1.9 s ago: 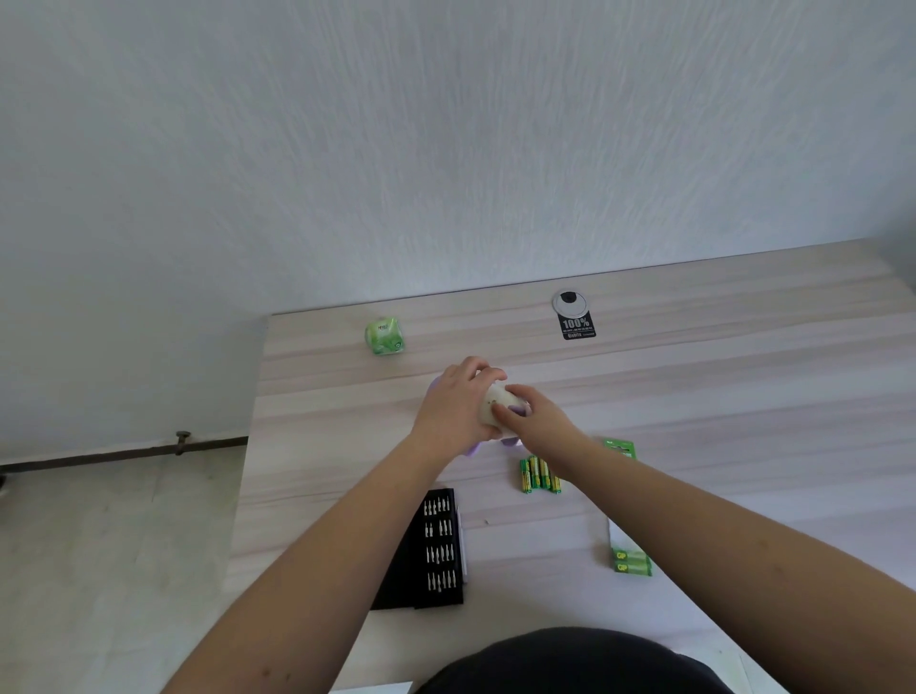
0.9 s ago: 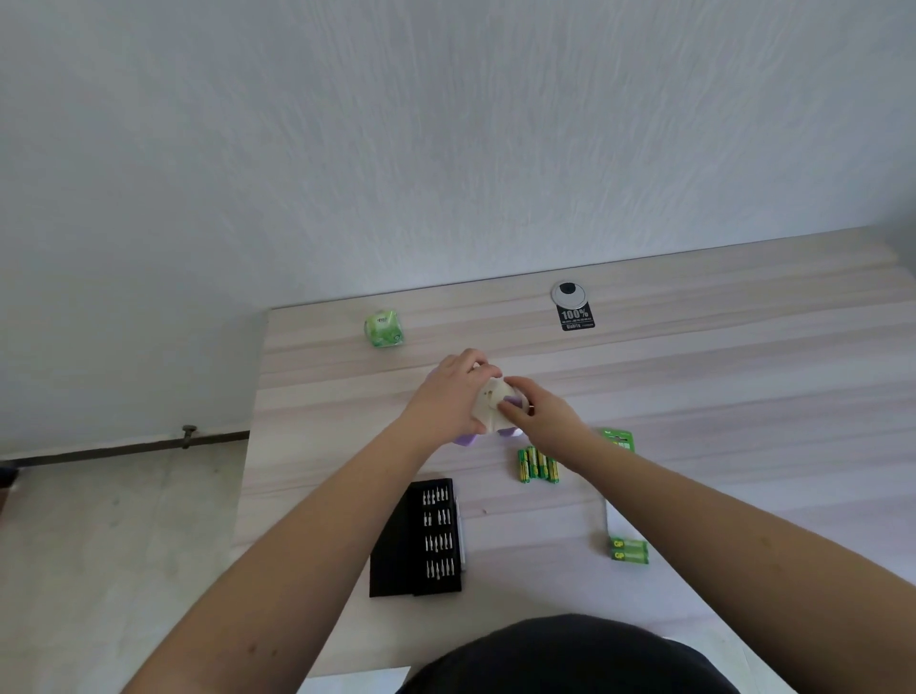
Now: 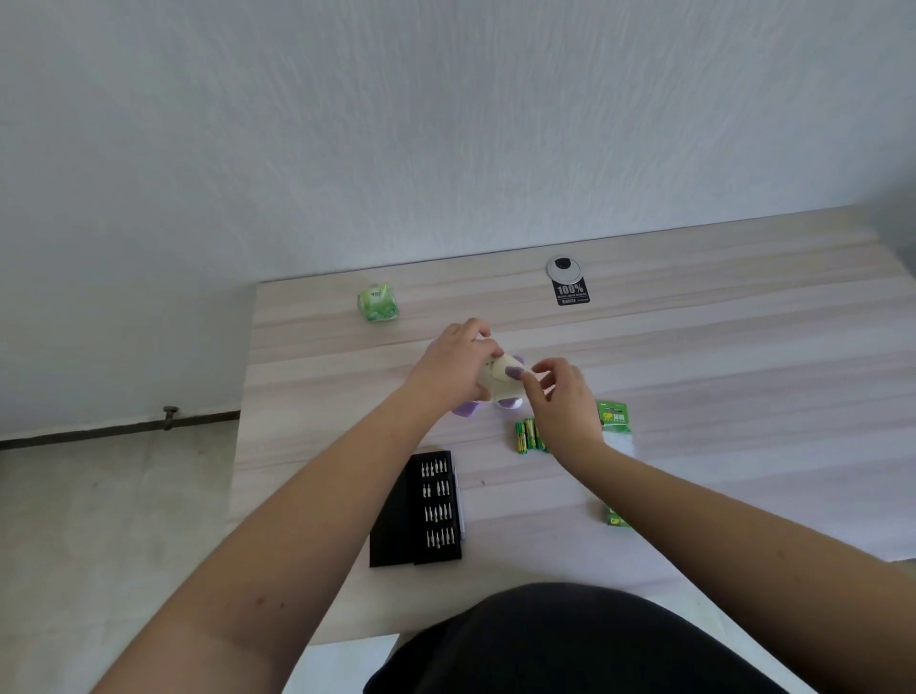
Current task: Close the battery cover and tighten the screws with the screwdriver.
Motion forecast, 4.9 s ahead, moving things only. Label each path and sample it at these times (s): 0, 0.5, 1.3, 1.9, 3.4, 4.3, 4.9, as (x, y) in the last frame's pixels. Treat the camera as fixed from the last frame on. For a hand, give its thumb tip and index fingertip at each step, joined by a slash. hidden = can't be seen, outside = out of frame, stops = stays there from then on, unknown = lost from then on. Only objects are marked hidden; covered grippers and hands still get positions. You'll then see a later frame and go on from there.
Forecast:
tiny screw: (482, 484) hidden hidden hidden hidden (461, 393) (526, 348)
silver screwdriver: (462, 521) (462, 521) hidden hidden (468, 512) (491, 424) (611, 383)
small screwdriver bit: hidden hidden hidden hidden (460, 480) (462, 401) (550, 354)
left hand: (489, 395)/(497, 353) (479, 398)/(489, 359) (487, 396)/(501, 338) (475, 456)/(477, 448) (424, 473)/(429, 463) (429, 381)/(447, 388) (520, 338)/(546, 350)
right hand: (522, 370)/(532, 372) (481, 484)/(483, 466) (479, 475)/(485, 474) (466, 458)/(463, 460) (466, 489)/(473, 490) (481, 421)/(477, 417) (575, 384)/(576, 373)

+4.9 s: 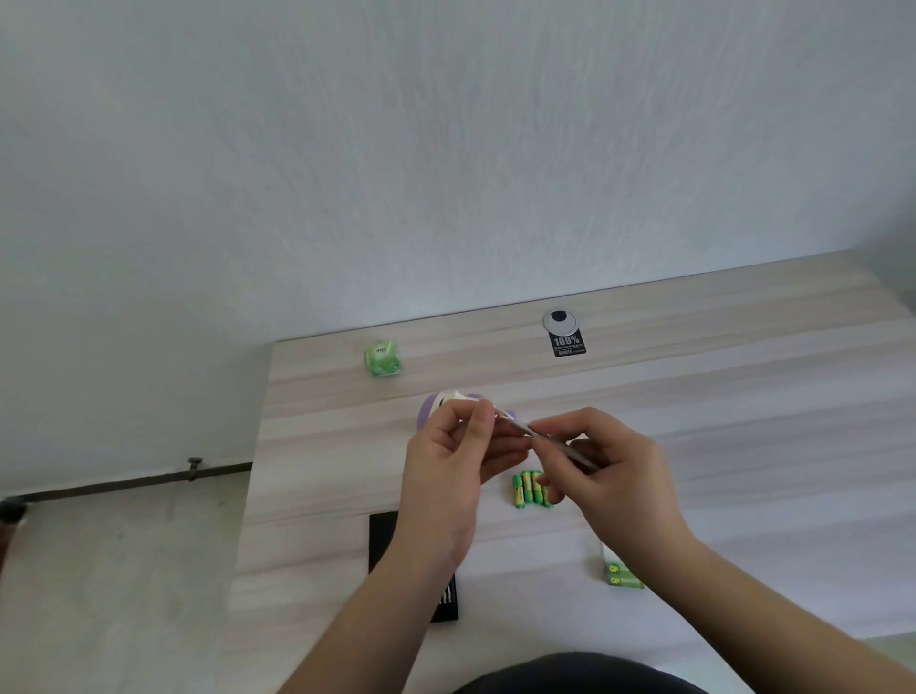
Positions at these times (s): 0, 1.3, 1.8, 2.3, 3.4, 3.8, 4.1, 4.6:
white and purple toy: (461, 403) (461, 403) (461, 403) (461, 403) (476, 418) stops
tiny screw: (497, 411) (558, 432) (574, 429) (529, 414) (480, 408) (481, 407) (479, 412) (480, 414)
silver screwdriver: (561, 448) (624, 457) (633, 450) (586, 436) (516, 414) (514, 413) stops
small screwdriver bit: (511, 419) (579, 438) (585, 433) (541, 419) (487, 408) stops
left hand: (484, 403)/(507, 415) (542, 422)/(559, 430) (513, 413)/(556, 427) (430, 415)/(446, 416) (492, 421)/(449, 396) stops
right hand: (536, 447)/(534, 437) (593, 460)/(601, 437) (606, 449)/(609, 441) (564, 430)/(564, 425) (504, 414)/(510, 415) stops

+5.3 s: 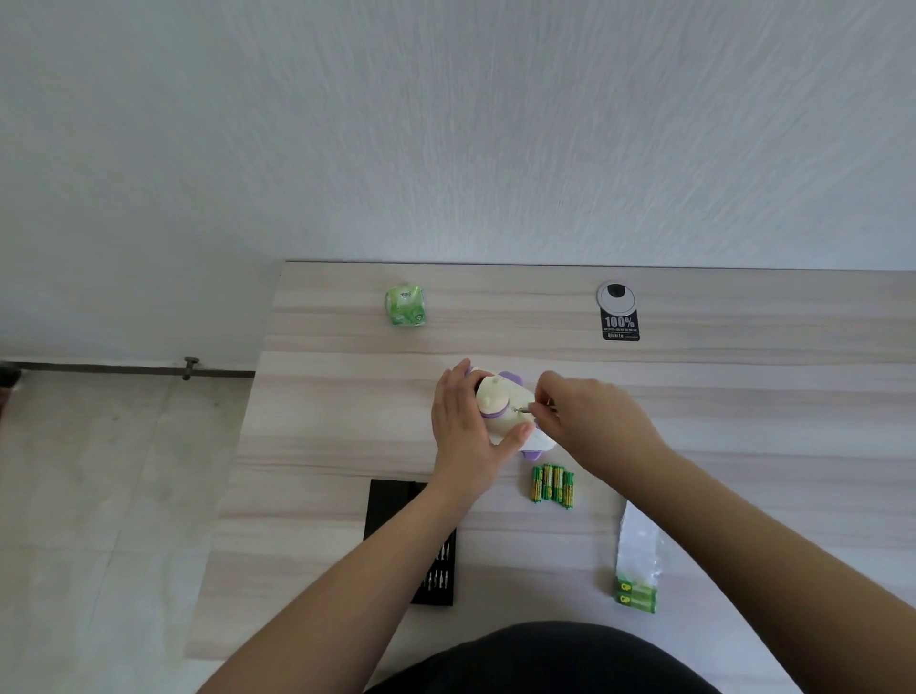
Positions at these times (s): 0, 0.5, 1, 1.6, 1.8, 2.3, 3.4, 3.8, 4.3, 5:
right hand: (532, 395)/(543, 392) (531, 396)/(526, 393) (530, 409)/(529, 393) (535, 401)/(530, 392) (528, 388)/(544, 406) (537, 399)/(539, 396) (535, 408)/(543, 400) (531, 396)/(544, 408) (537, 392)/(533, 388) (524, 399)/(558, 411)

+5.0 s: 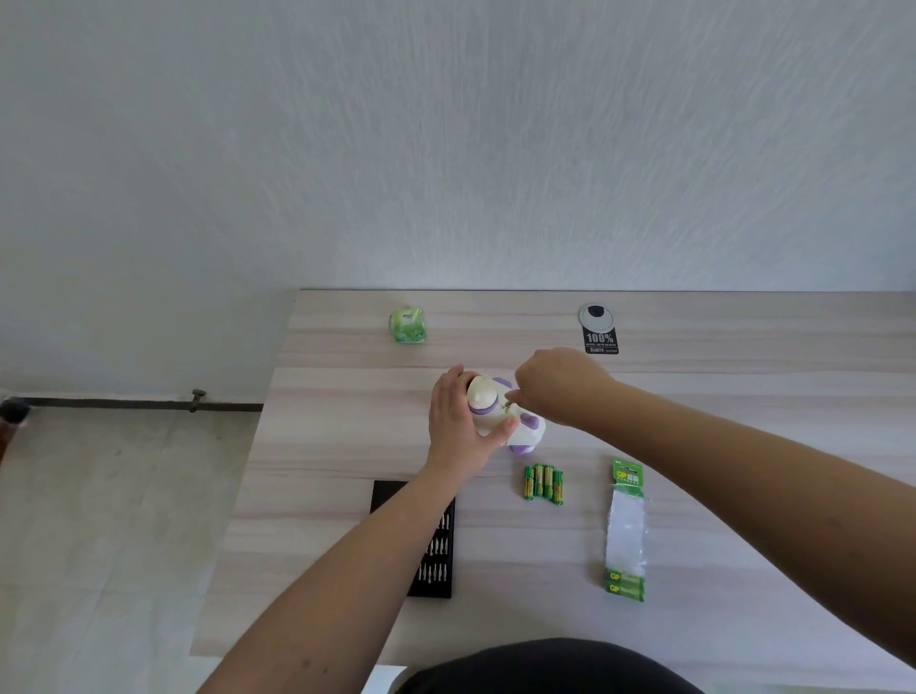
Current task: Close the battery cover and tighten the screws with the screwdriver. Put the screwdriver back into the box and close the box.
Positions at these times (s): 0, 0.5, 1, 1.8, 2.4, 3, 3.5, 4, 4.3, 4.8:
silver screwdriver: (510, 402) hidden hidden (541, 436) (533, 485) (453, 527) (394, 544) (405, 546) (407, 538) (411, 533)
small screwdriver bit: hidden hidden hidden (523, 413) (525, 435) (460, 485) (411, 514) (449, 515) stops
left hand: (516, 418)/(473, 379) (516, 415)/(474, 379) (517, 420)/(477, 379) (502, 427)/(446, 355) (523, 474)/(526, 471) (460, 504)/(461, 505) (404, 526)/(405, 527) (405, 530)/(402, 537) (407, 524)/(403, 535) (413, 520)/(407, 530)
right hand: (511, 389)/(542, 400) (527, 410)/(515, 391) (518, 384)/(516, 386) (552, 455)/(538, 452) (529, 493)/(519, 496) (462, 480)/(456, 478) (410, 498)/(416, 500) (451, 507)/(449, 504) (455, 524)/(457, 521) (451, 523)/(453, 521)

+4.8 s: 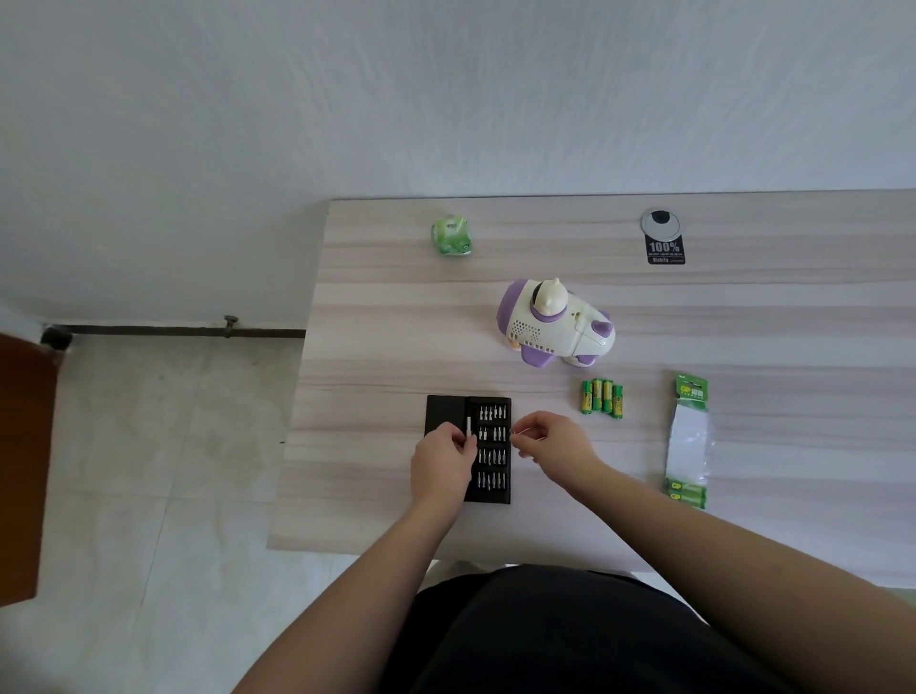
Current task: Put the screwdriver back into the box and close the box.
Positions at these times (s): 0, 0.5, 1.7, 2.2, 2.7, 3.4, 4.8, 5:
left hand: (471, 432)/(465, 442) (471, 430)/(463, 440) (470, 433)/(465, 424) (472, 419)/(462, 428) (468, 418)/(462, 426) (495, 467)/(478, 394) stops
right hand: (511, 435)/(513, 433) (501, 430)/(501, 425) (499, 446)/(493, 439) (504, 444)/(497, 437) (504, 441)/(498, 434) (510, 433)/(501, 424) (512, 471)/(505, 446) (520, 483)/(506, 442)

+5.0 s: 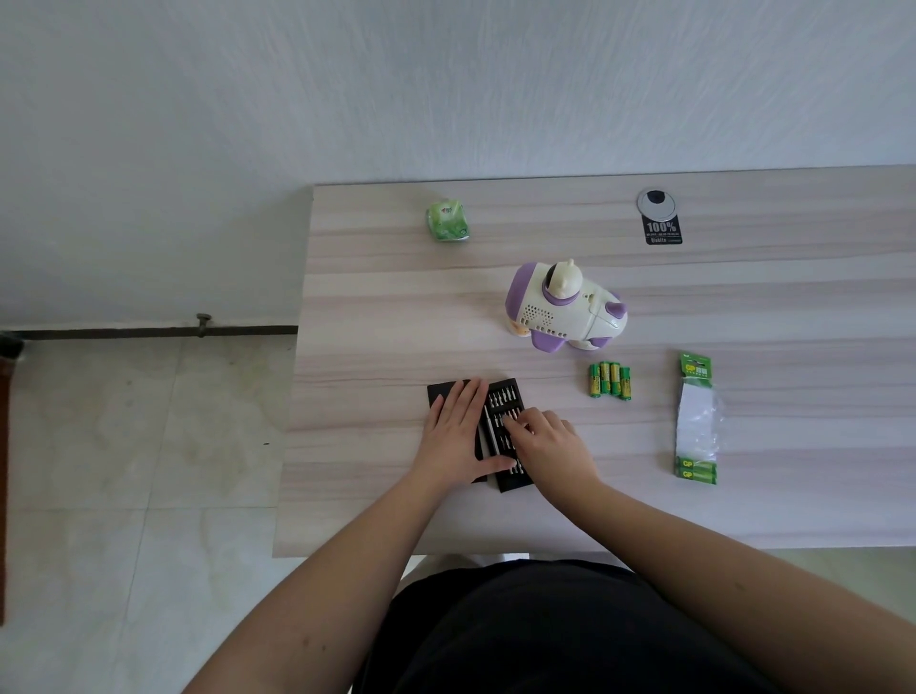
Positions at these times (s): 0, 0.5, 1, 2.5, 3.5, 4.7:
left hand: (512, 457)/(481, 380) (513, 457)/(482, 380) (510, 455)/(483, 378) (507, 477)/(480, 397) (496, 474)/(491, 408) (494, 475)/(492, 408)
right hand: (533, 471)/(516, 430) (536, 468)/(516, 428) (532, 465)/(515, 424) (543, 421)/(541, 389) (518, 427)/(529, 379) (514, 420)/(532, 381)

